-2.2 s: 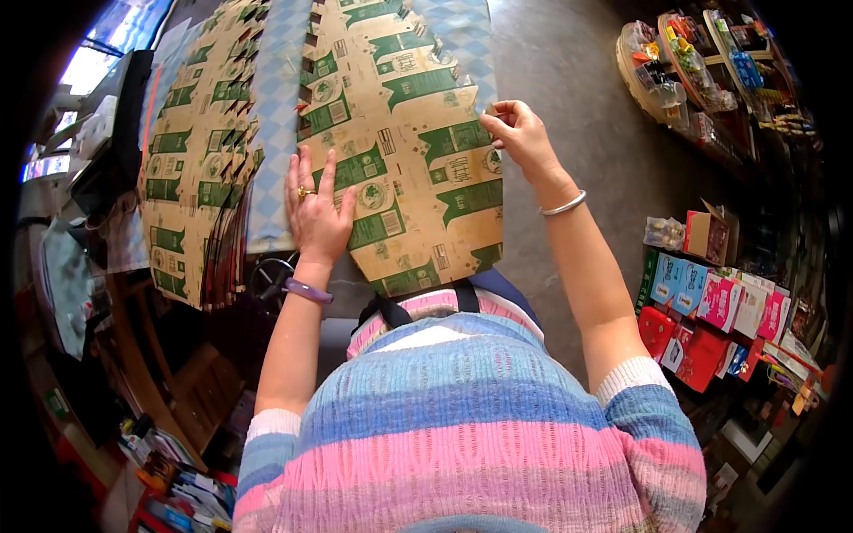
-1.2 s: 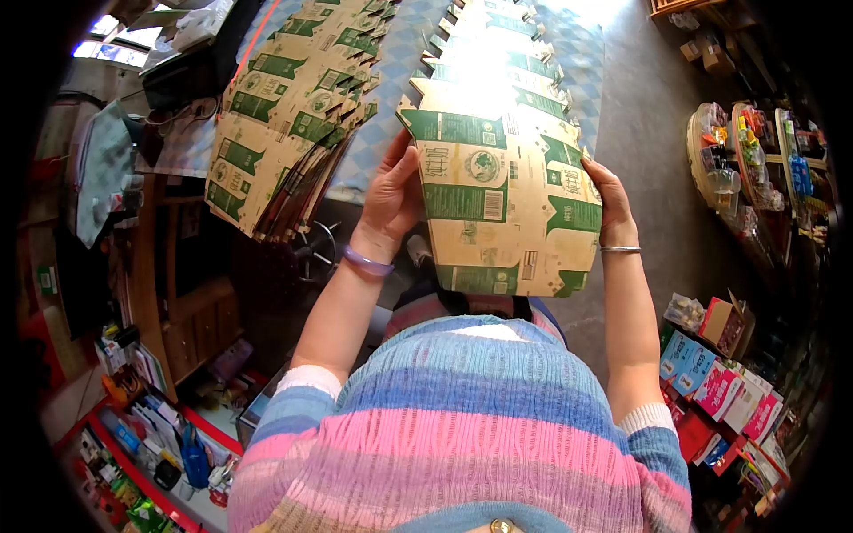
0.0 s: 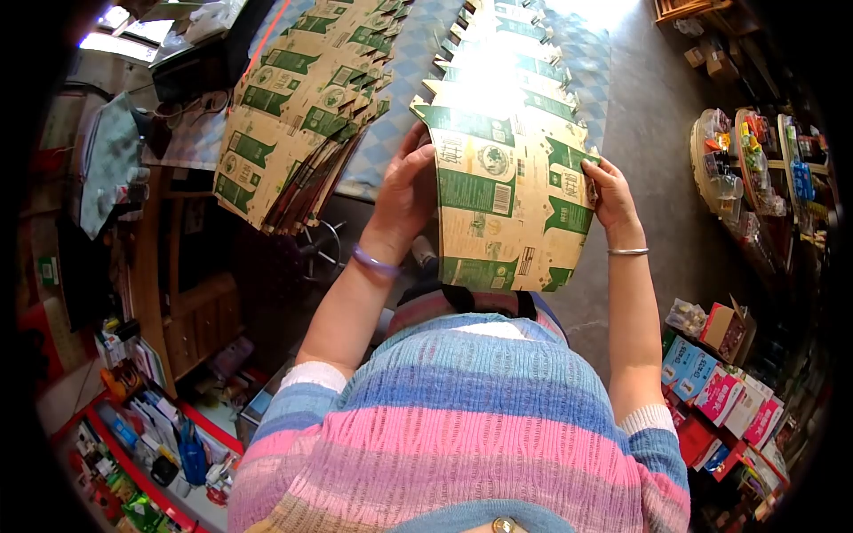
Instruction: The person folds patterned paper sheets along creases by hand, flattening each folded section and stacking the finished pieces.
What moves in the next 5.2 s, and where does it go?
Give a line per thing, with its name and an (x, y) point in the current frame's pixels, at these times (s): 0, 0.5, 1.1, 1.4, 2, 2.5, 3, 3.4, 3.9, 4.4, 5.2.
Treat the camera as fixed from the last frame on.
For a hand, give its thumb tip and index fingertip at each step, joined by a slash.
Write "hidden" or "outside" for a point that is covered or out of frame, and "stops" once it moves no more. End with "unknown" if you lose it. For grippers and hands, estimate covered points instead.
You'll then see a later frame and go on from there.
green-printed brown paper cutout with blue decorated end: (509, 127) (512, 131) (526, 123) (527, 123) (519, 127) (510, 125) (522, 131) (520, 120) (524, 119) (518, 127) (512, 143)
left hand: (431, 148)/(438, 114) (417, 133)/(421, 107) (434, 110)/(443, 93) (436, 107)/(446, 87) (439, 120)/(425, 82) (442, 115)/(443, 101) (431, 122)/(439, 108) (412, 120)/(426, 94) (416, 115)/(427, 90) (442, 135)/(443, 123) (437, 174)/(454, 149)

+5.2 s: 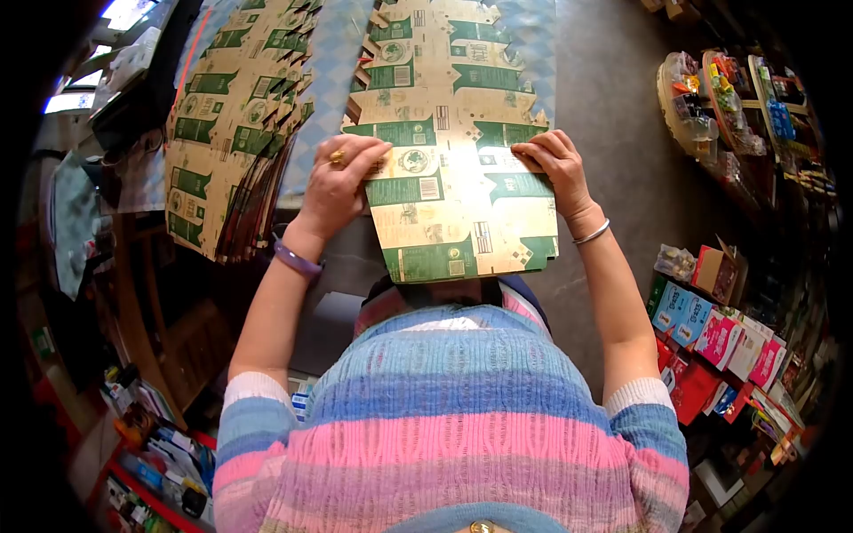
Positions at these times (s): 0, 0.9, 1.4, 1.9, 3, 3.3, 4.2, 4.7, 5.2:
green-printed brown paper cutout with blue decorated end: (448, 123) (448, 83) (451, 87) (444, 80) (437, 68) (424, 43) (435, 36) (447, 58) (446, 59)
left hand: (371, 173)/(383, 143) (389, 131)/(362, 113) (390, 122)/(365, 106) (388, 109)/(366, 104) (459, 126)/(465, 83) (461, 129)/(458, 83) (462, 128)/(457, 70) (361, 118)/(356, 94) (363, 121)/(364, 108)
right hand: (522, 158)/(520, 148) (504, 127)/(532, 121) (503, 116)/(538, 88) (503, 104)/(522, 60) (472, 84)/(469, 55) (469, 78)/(463, 51) (474, 87)/(474, 55) (531, 93)/(534, 85) (543, 71)/(553, 54)

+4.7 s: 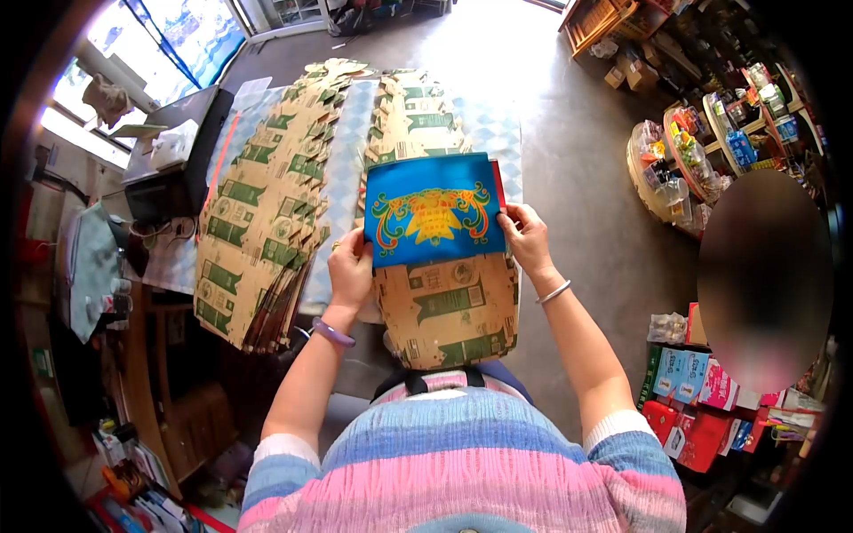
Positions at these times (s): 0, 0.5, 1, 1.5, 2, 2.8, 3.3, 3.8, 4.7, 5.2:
green-printed brown paper cutout with blue decorated end: (432, 193) (430, 197) (433, 207) (429, 198) (427, 143) (502, 171) (440, 231) (439, 231) (441, 220) (440, 219)
left hand: (368, 243)/(365, 224) (370, 245)/(370, 235) (370, 256)/(371, 240) (367, 248)/(366, 235) (418, 288)/(424, 274) (417, 292)/(423, 278) (399, 304)/(405, 288) (398, 295)/(401, 284) (420, 268)/(425, 240) (427, 254)/(433, 227)
right hand: (498, 215)/(500, 207) (503, 199)/(510, 182) (469, 173)/(467, 177) (491, 202)/(482, 188) (510, 158)/(505, 157) (468, 234)/(467, 231) (442, 290)/(441, 288) (439, 296)/(444, 289) (441, 276)/(455, 260) (426, 251)/(424, 217)

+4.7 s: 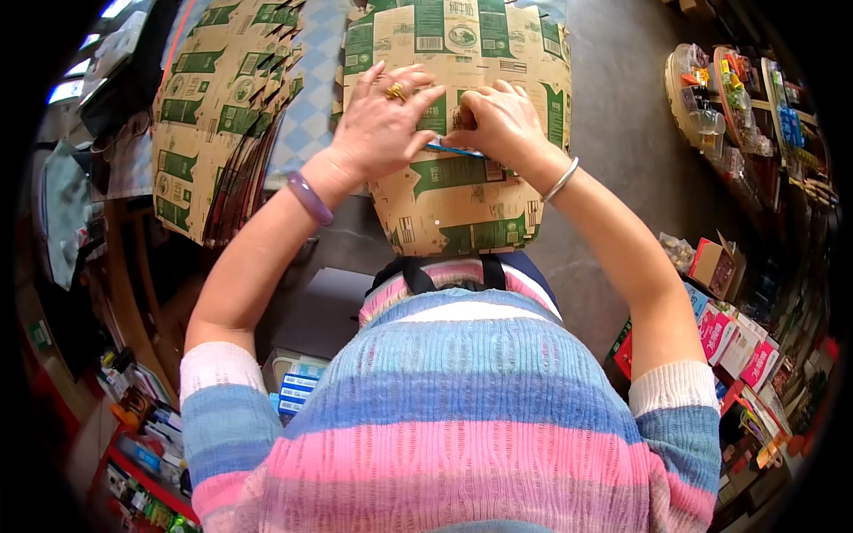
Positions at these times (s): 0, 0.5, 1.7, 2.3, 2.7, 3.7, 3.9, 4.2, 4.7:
green-printed brown paper cutout with blue decorated end: (457, 67) (455, 74) (465, 66) (650, 83) (621, 126) (561, 149) (534, 150) stops
green-printed brown paper cutout with blue decorated end: (453, 197) (453, 197) (453, 197) (453, 197) (453, 197) (453, 197) (453, 197) (453, 197) (470, 88)
left hand: (423, 127)/(432, 91) (434, 110)/(445, 77) (401, 124)/(402, 119) (435, 148)/(433, 105) stops
right hand: (451, 140)/(472, 122) (433, 106)/(433, 60) (481, 156)/(467, 139) (694, 150)/(693, 138) (660, 173)/(660, 165) (602, 171)/(600, 163) (584, 205)/(592, 207) (588, 158)/(588, 153) (559, 96)/(550, 90)

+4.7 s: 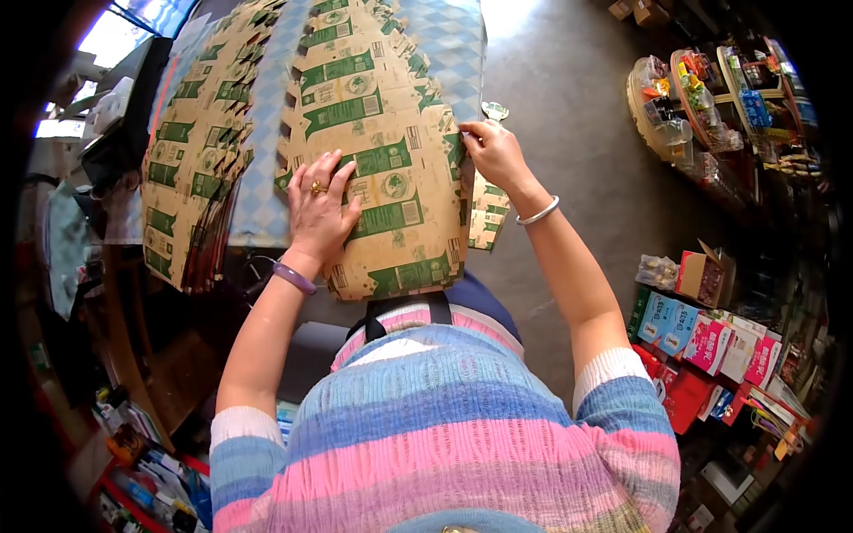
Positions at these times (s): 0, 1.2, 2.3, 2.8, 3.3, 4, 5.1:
green-printed brown paper cutout with blue decorated end: (373, 144) (374, 141) (355, 133) (362, 128) (361, 127) (368, 129) (363, 143)
left hand: (354, 200)/(351, 164) (354, 205)/(351, 170) (255, 176)/(262, 148) (257, 176)/(266, 147) (250, 178)/(257, 145) (291, 177)/(288, 165) (301, 203)/(303, 189)
right hand: (467, 134)/(461, 130) (456, 133)/(454, 134) (442, 137)/(438, 121) (469, 135)/(453, 109) (474, 132)/(458, 105) (473, 161)/(466, 117) (434, 174)/(431, 165)

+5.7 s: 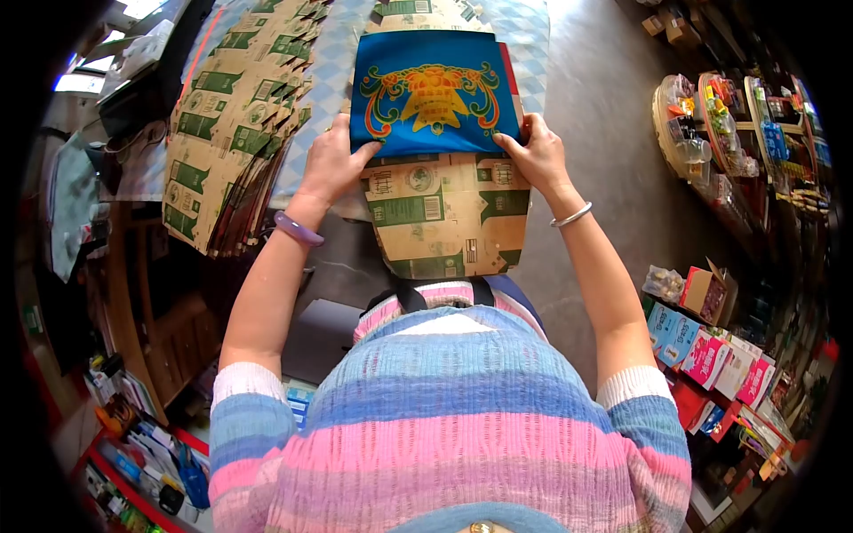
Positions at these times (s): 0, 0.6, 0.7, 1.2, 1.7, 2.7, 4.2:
green-printed brown paper cutout with blue decorated end: (432, 88) (434, 87) (432, 88) (433, 86) (429, 86) (431, 76) (468, 112)
left hand: (376, 143)/(355, 124) (380, 138)/(351, 120) (380, 137)/(351, 118) (428, 132)/(431, 87) (451, 132)/(457, 94) (423, 131)/(439, 98) (309, 122)/(305, 110)
right hand: (495, 135)/(518, 127) (489, 123)/(519, 116) (486, 123)/(518, 116) (479, 119)/(515, 110) (462, 102)/(462, 72) (469, 112)/(458, 84) (479, 218)/(476, 204)

